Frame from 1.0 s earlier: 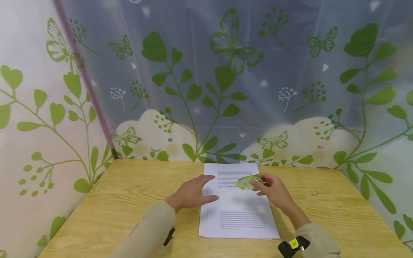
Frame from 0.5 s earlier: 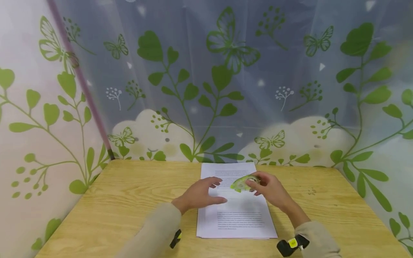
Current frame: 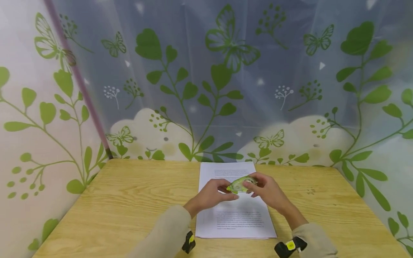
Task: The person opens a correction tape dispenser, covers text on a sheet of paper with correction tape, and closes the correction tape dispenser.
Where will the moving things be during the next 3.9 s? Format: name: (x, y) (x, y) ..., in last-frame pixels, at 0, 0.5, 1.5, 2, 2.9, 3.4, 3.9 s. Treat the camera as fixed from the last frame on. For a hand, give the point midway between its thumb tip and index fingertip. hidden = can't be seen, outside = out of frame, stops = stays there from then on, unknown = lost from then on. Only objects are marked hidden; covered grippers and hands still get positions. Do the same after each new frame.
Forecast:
green correction tape dispenser: (242, 185) (242, 187) (241, 190) (241, 192) (252, 185) (276, 177) hidden
left hand: (235, 191) (235, 193) (227, 195) (226, 194) (223, 182) (207, 177) unknown
right hand: (242, 179) (242, 181) (242, 184) (239, 188) (248, 182) (271, 174) unknown

